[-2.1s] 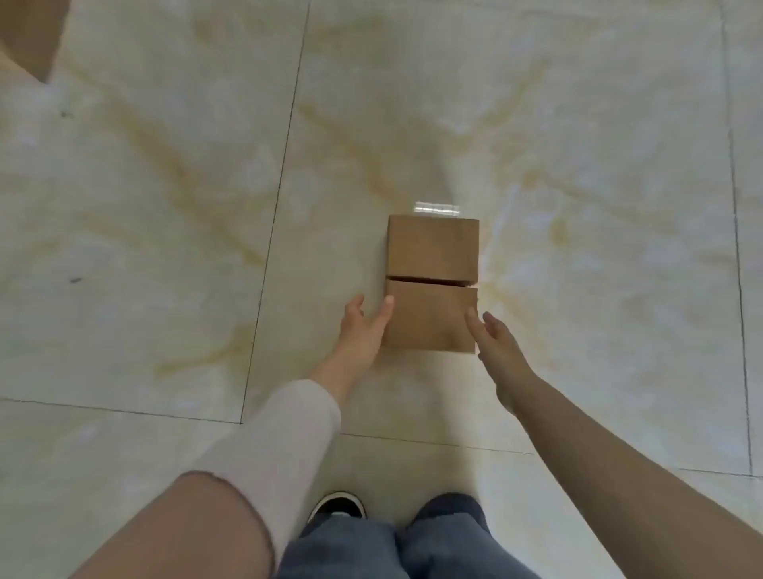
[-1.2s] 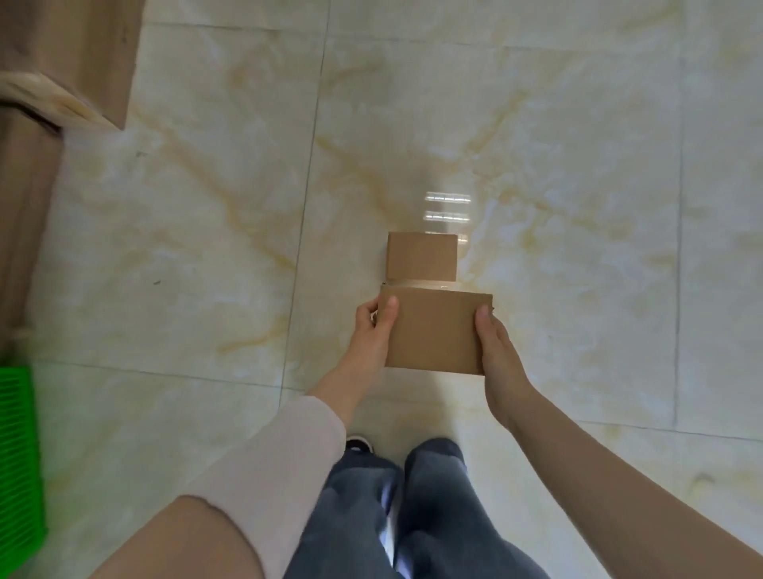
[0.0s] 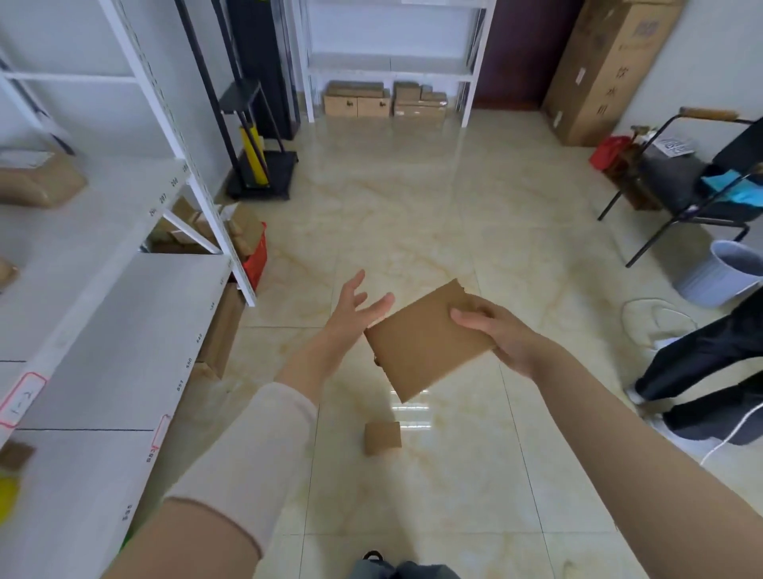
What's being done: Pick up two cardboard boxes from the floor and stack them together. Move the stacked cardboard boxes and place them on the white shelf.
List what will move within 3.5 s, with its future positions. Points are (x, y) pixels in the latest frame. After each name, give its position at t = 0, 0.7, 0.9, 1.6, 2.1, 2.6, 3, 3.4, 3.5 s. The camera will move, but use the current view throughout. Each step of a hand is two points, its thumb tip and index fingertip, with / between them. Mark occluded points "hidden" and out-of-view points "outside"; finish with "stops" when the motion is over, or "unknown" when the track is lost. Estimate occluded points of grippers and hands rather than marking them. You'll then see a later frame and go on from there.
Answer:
small cardboard box labeled 济南: (429, 340) (423, 308) (423, 306) (413, 295) (436, 293) (433, 291) (437, 288) stops
left hand: (401, 294)/(371, 273) (407, 285)/(393, 282) (369, 259)/(395, 280) (391, 275)/(392, 275) (421, 302)/(408, 279) (412, 290)/(404, 270) (414, 278)/(408, 263) stops
right hand: (446, 316)/(439, 302) (430, 299)/(438, 273) (424, 313)/(462, 250) (428, 316)/(481, 246) (446, 298)/(465, 260) (456, 291)/(459, 264) (464, 287)/(465, 259) stops

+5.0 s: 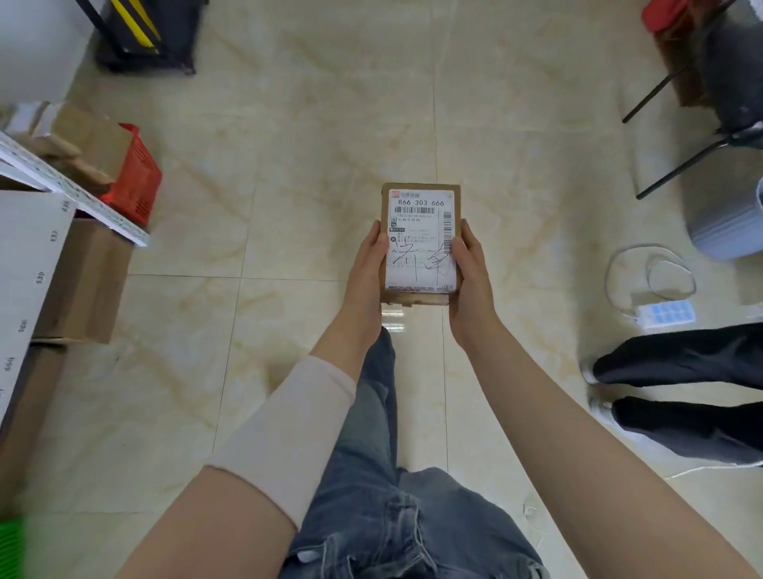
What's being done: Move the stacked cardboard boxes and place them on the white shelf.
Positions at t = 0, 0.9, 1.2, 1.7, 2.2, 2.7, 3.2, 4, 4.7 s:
small cardboard box labeled 济南: (421, 244) outside outside outside outside outside outside outside outside
left hand: (394, 233)/(389, 224) outside outside outside outside outside outside outside outside
right hand: (446, 239)/(453, 225) outside outside outside outside outside outside outside outside

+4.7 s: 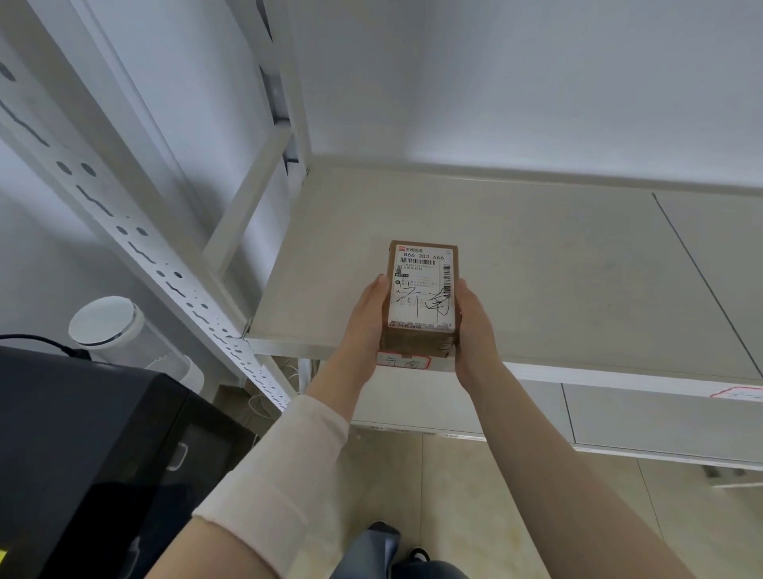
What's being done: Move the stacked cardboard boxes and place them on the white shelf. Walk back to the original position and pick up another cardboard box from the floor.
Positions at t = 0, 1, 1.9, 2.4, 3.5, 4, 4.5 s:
small cardboard box labeled 济南: (421, 298) (422, 265) (422, 264) (422, 264) hidden hidden hidden
left hand: (388, 275)/(399, 279) (406, 309)/(386, 258) (392, 319)/(367, 282) (366, 393)/(340, 364) unknown
right hand: (452, 276)/(442, 281) (428, 310)/(453, 271) (446, 322)/(479, 292) (446, 381)/(455, 359) unknown

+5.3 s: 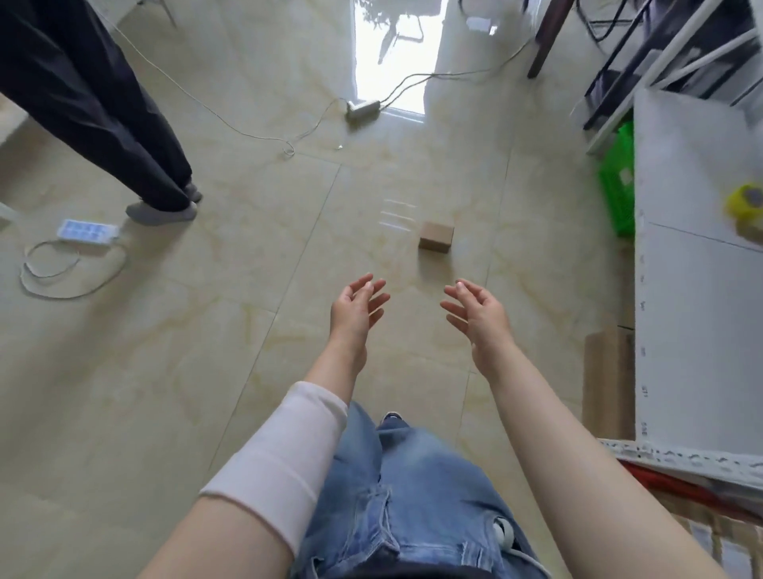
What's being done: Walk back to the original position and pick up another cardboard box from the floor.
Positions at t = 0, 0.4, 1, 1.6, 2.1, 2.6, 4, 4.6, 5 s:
left hand: (367, 287)/(373, 278) (344, 129)/(352, 129) (386, 15)/(393, 24) outside outside (648, 19)/(649, 36) (495, 132)/(490, 142) (443, 242)/(448, 254) (449, 240)/(449, 248)
right hand: (457, 285)/(453, 280) (401, 126)/(401, 129) (437, 33)/(435, 38) outside outside (627, 28)/(621, 50) (458, 115)/(454, 127) (430, 236)/(421, 245) (431, 233)/(421, 242)

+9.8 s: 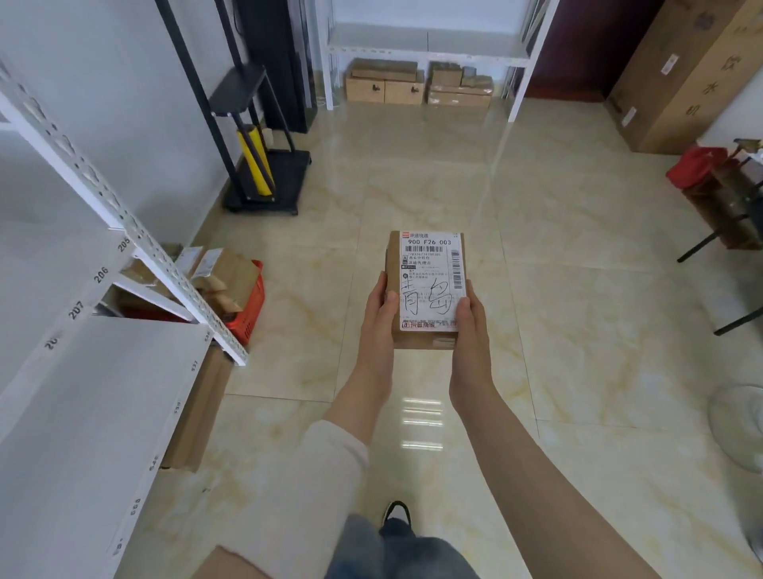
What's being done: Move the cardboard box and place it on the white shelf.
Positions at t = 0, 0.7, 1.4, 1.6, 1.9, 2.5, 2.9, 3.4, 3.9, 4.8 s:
small cardboard box labeled 青岛: (427, 289) (388, 37) outside outside outside outside outside outside outside outside
left hand: (400, 289)/(390, 270) (370, 35)/(368, 33) outside outside outside outside outside outside outside outside
right hand: (460, 298)/(464, 278) (406, 32)/(411, 33) outside outside outside outside outside outside outside outside

